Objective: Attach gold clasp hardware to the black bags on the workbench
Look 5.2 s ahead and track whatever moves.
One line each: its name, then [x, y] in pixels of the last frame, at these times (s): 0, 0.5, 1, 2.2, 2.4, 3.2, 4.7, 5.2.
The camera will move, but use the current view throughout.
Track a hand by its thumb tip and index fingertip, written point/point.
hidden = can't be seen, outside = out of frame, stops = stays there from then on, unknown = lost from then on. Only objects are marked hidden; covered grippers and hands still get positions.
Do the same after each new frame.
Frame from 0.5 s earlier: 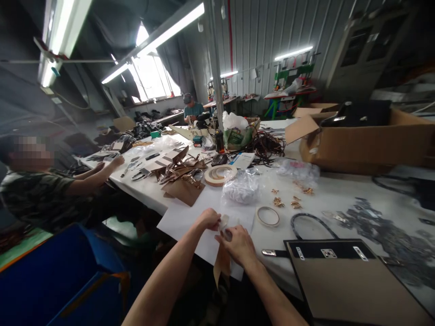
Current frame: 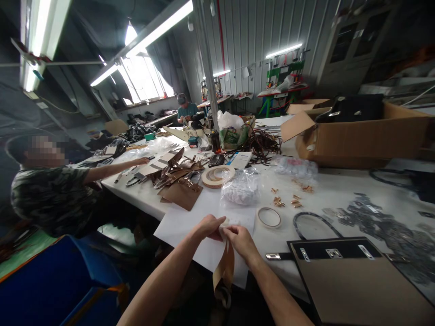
taupe and black bag panel with handle: [353, 288] [353, 288] [353, 288] [353, 288] [353, 288] [356, 311] [367, 307] [367, 307]
long tape strip with tan backing: [224, 263] [218, 249] [220, 254] [301, 296] [321, 310] [252, 310] outside [252, 299]
right hand: [224, 228]/[222, 234] [225, 238]/[223, 245] [224, 248]/[219, 237] [321, 308]/[313, 304] [345, 323]/[336, 318] [362, 245]/[364, 249] outside [342, 251]/[344, 256]

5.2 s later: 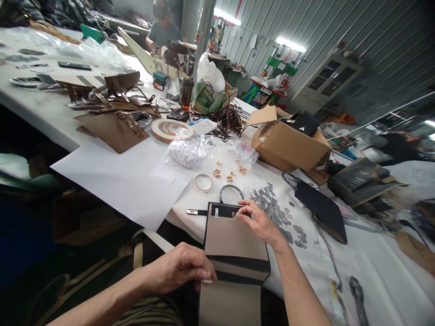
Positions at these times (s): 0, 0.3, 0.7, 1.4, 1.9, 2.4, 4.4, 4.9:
long tape strip with tan backing: [156, 241] [155, 242] [151, 235] [146, 238] [150, 238] [142, 232] hidden [143, 211]
left hand: [213, 277]/[216, 285] [204, 269]/[213, 271] [199, 233]/[206, 210] [199, 243]/[217, 213] [205, 246]/[210, 249] [187, 226]/[188, 232] unknown
right hand: [240, 214]/[240, 217] [236, 212]/[234, 212] [234, 206]/[232, 207] [211, 241]/[202, 231] [217, 246]/[209, 238] [226, 221]/[227, 221] unknown

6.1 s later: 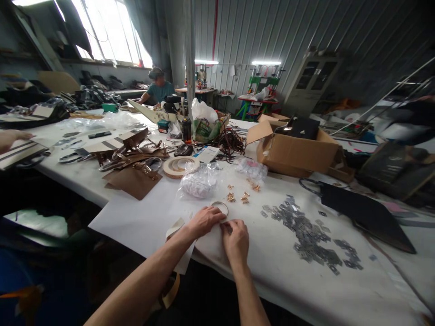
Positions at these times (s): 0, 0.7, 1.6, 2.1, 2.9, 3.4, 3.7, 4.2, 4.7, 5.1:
gold clasp: hidden hidden hidden [230, 197] [249, 222] [250, 236] [251, 235] [252, 238] [250, 235] [251, 240]
left hand: [220, 221]/[227, 220] [224, 224]/[230, 225] [227, 225]/[226, 227] [230, 205]/[230, 193] [248, 226]/[252, 217] [249, 240]/[254, 230] [249, 240]/[253, 230] [248, 239]/[253, 231] [249, 239]/[254, 235] [253, 247]/[251, 233]

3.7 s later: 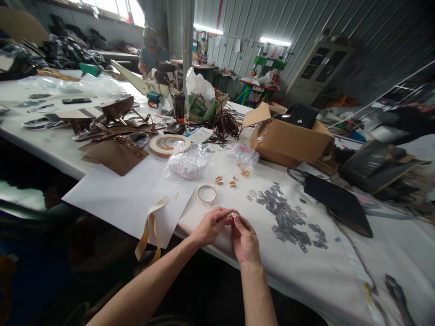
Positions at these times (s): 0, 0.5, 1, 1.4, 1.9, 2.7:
gold clasp: [233, 216] [233, 218] [232, 216] [232, 220] [244, 227] [243, 259]
left hand: [230, 220]/[236, 211] [229, 219]/[236, 212] [231, 219]/[236, 216] [233, 227]/[234, 214] [246, 239]/[245, 224] [249, 276]/[247, 259]
right hand: [236, 218]/[237, 215] [244, 217]/[240, 212] [233, 220]/[232, 214] [235, 219]/[234, 218] [246, 231]/[241, 226] [251, 270]/[251, 267]

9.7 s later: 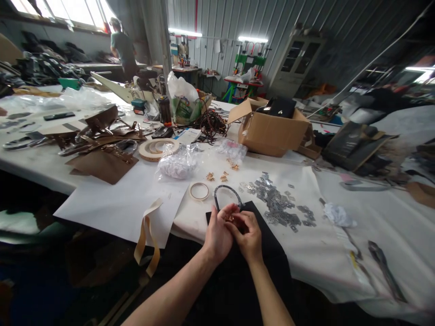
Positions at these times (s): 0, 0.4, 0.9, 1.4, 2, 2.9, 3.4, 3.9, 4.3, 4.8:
gold clasp: [232, 218] [260, 213] [243, 216] [237, 215] [237, 216] [235, 216] [236, 216] [236, 215] [235, 216] [235, 218]
black bag panel with handle: [255, 258] [255, 258] [242, 266] [237, 257] [237, 258] [242, 262] [244, 259] [244, 256] [246, 257] [232, 252]
left hand: [214, 205]/[234, 205] [241, 228]/[237, 208] [243, 235]/[247, 230] [242, 234]/[246, 230] [237, 246]/[229, 234] [217, 230]/[209, 211] [222, 220]/[218, 225] [221, 211]/[215, 218] [223, 212]/[218, 218] [218, 227]/[213, 210]
right hand: [229, 224]/[232, 217] [257, 215]/[257, 212] [243, 217]/[241, 214] [239, 217]/[234, 215] [239, 218]/[233, 215] [239, 219]/[231, 217] [240, 220]/[230, 217] [239, 218]/[229, 216] [239, 217]/[236, 223] [238, 218]/[235, 214]

